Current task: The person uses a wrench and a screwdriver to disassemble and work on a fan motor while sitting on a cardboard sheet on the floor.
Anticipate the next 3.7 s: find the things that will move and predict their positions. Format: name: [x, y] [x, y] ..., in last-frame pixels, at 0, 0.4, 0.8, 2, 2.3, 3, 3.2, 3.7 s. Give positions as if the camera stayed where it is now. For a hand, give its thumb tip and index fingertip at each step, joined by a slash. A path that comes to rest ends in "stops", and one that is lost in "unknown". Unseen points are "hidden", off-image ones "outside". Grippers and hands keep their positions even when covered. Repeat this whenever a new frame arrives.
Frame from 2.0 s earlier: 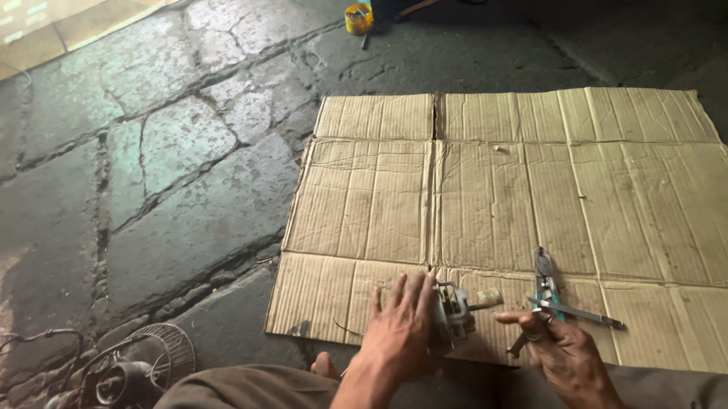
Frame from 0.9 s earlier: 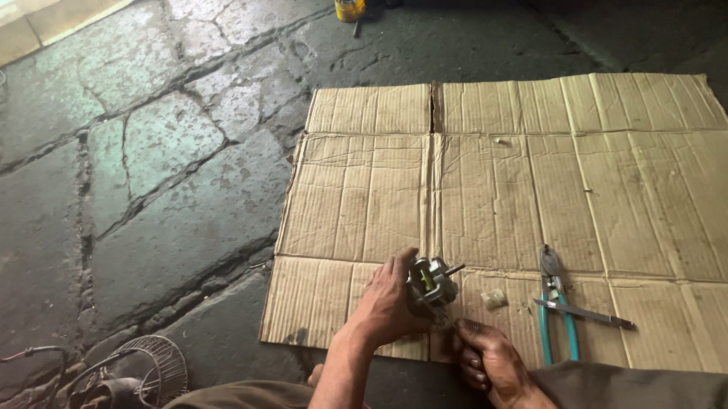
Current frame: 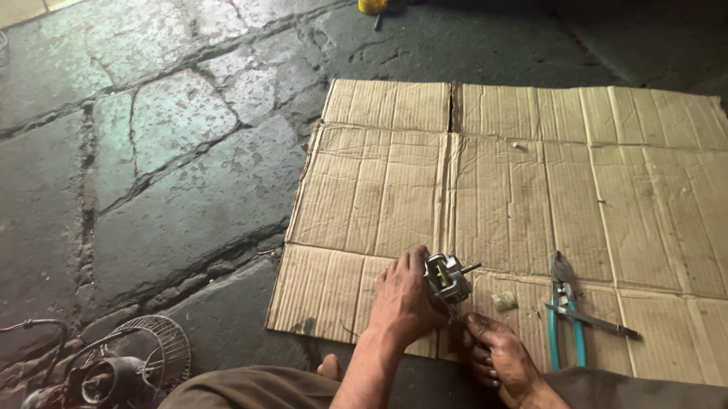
left hand: [447, 316]/[424, 249] [446, 318]/[421, 257] [445, 313]/[420, 254] [444, 310]/[418, 265] [442, 312]/[417, 268] [455, 320]/[421, 262] stops
right hand: [473, 316]/[472, 339] [476, 317]/[474, 339] [476, 325]/[473, 343] [467, 306]/[465, 329] [467, 310]/[458, 331] [468, 315]/[464, 329] stops

